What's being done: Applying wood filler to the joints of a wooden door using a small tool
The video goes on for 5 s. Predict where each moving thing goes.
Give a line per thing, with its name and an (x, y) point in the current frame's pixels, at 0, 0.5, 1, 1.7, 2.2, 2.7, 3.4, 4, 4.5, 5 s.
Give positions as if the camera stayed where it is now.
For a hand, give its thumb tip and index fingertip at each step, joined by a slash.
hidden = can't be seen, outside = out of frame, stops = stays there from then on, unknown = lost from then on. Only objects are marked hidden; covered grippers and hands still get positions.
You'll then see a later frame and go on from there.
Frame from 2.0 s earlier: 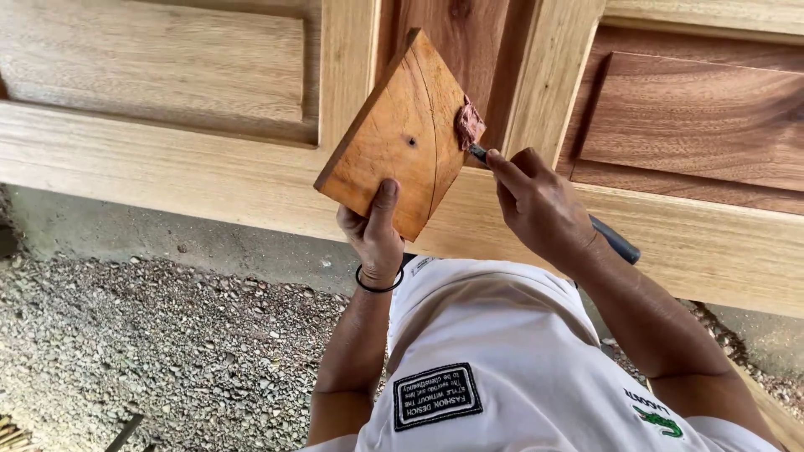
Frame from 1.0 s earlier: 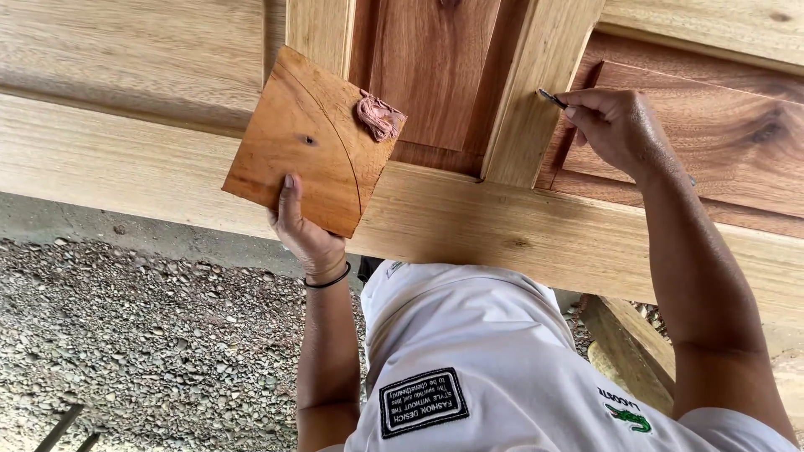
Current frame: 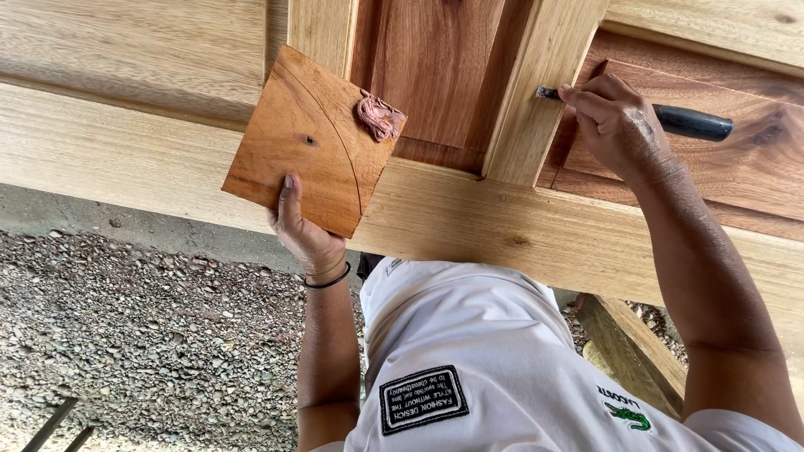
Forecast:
chisel with dark blue handle: (634, 110) (635, 115) (590, 143) (565, 171) (568, 179) (587, 160) (585, 166) (604, 148) (628, 121) (627, 139)
right hand: (579, 103)/(561, 92) (576, 102)/(561, 91) (566, 121)/(556, 112) (544, 118)/(543, 106) (542, 125)/(541, 121) (549, 110)/(550, 116) (540, 119)/(539, 126) (575, 115)/(571, 102) (579, 104)/(562, 91) (569, 111)/(558, 102)

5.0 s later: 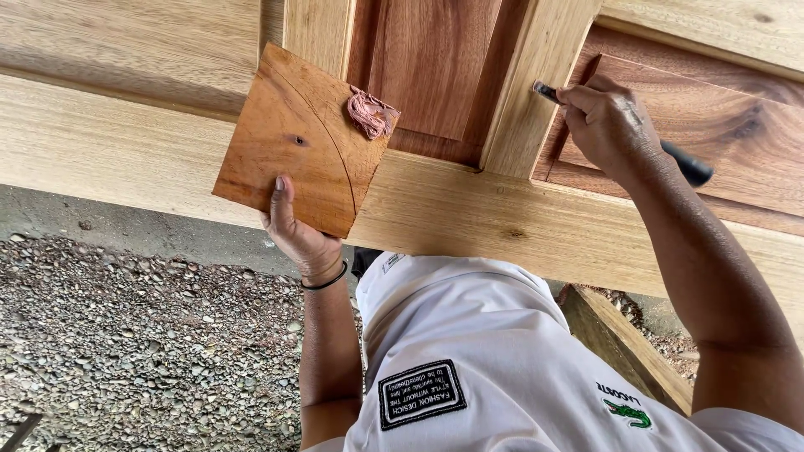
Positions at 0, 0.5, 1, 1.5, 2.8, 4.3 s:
chisel with dark blue handle: (622, 131) (578, 159) (579, 169) (625, 111) (626, 131) outside
right hand: (566, 104)/(555, 95) (547, 104)/(544, 107) (542, 120)/(541, 127) (579, 87)/(587, 90) (533, 108)/(570, 121) outside

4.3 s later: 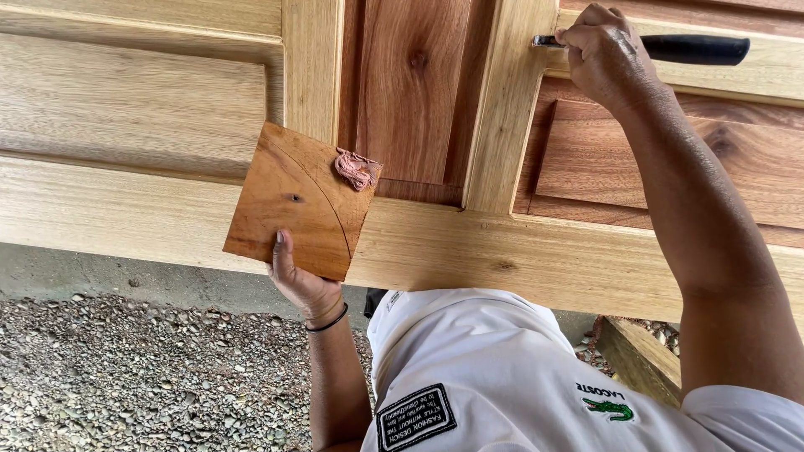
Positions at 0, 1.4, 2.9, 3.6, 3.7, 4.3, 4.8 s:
square wooden board with pink filler: (301, 201) (288, 206) (310, 200) (313, 201) (319, 197) (312, 207) (310, 202)
chisel with dark blue handle: (641, 46) (591, 108) (603, 98) (669, 165) (648, 172) (615, 127) (630, 106)
right hand: (570, 42)/(555, 40) (550, 76)/(545, 79) (557, 112)/(512, 59) (632, 165)/(618, 90) (615, 173)/(602, 99) (583, 96)/(574, 98) (592, 67)/(585, 56)

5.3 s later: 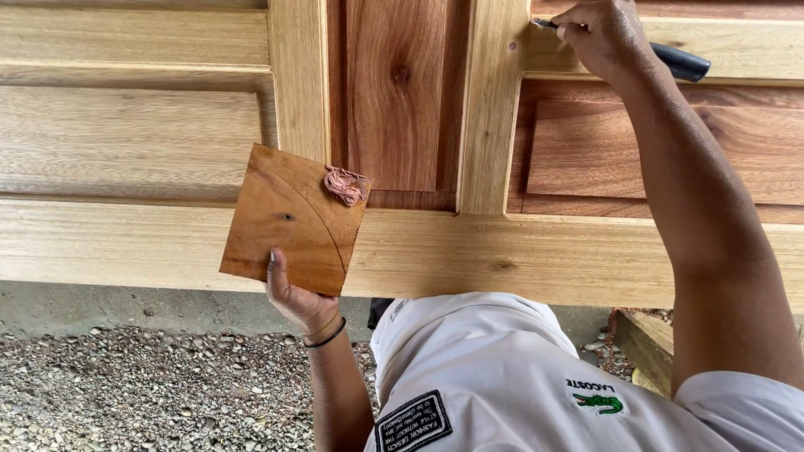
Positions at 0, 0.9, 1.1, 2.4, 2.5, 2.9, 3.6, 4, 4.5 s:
chisel with dark blue handle: (621, 46) (637, 25) (629, 46) (625, 33) (624, 31) (624, 31) (628, 44) (607, 61) (624, 57)
right hand: (565, 29)/(553, 23) (563, 26)/(551, 23) (560, 35)/(556, 36) (563, 30)/(555, 25) (561, 29)/(556, 26) (562, 30)/(557, 24) (565, 23)/(560, 31) (558, 32)/(554, 46) (572, 29)/(570, 44)

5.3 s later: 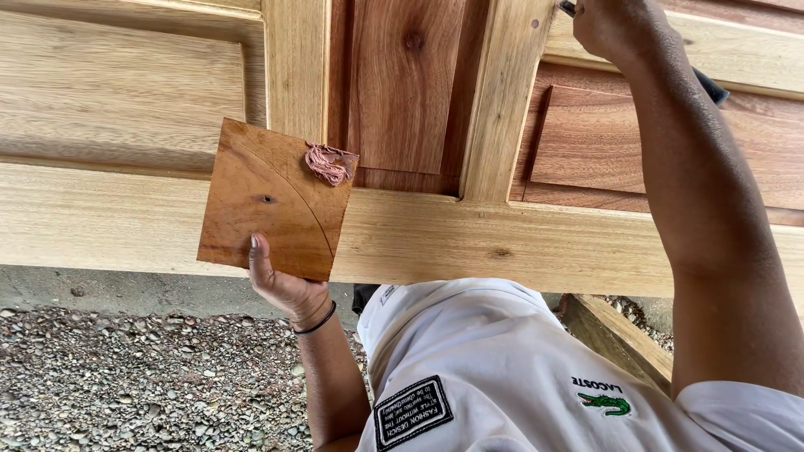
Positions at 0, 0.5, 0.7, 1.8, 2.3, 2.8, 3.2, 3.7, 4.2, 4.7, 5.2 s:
chisel with dark blue handle: (643, 51) (645, 40) (649, 54) (639, 36) (641, 37) (624, 78) (604, 74) (619, 77) (622, 66) (613, 55) (620, 83)
right hand: (588, 11)/(589, 15) outside (594, 22)/(592, 35) (582, 23)/(573, 16) (580, 28)/(573, 23) (582, 35)/(582, 30) (568, 26)/(572, 31) (563, 42)/(566, 46) (575, 32)/(587, 39) (572, 15)/(584, 32) (566, 47)/(568, 55)

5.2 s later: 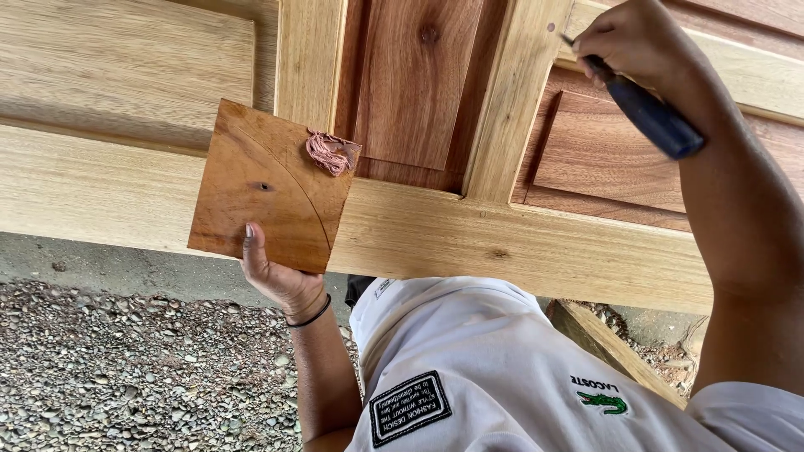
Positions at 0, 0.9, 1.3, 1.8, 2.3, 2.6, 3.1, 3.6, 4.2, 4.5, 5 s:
chisel with dark blue handle: (628, 93) (646, 64) (646, 59) (619, 92) (607, 109) (614, 89) (625, 88) (639, 75) (641, 90) (609, 105) (606, 122)
right hand: (578, 52)/(579, 60) (587, 45)/(582, 35) (587, 46)/(581, 39) (581, 44)/(584, 49) (573, 61)/(570, 61) (583, 43)/(580, 49) (586, 62)/(577, 55) (583, 56)/(578, 48) (580, 65)/(578, 58) (576, 57)/(577, 61) (570, 74)/(570, 76)

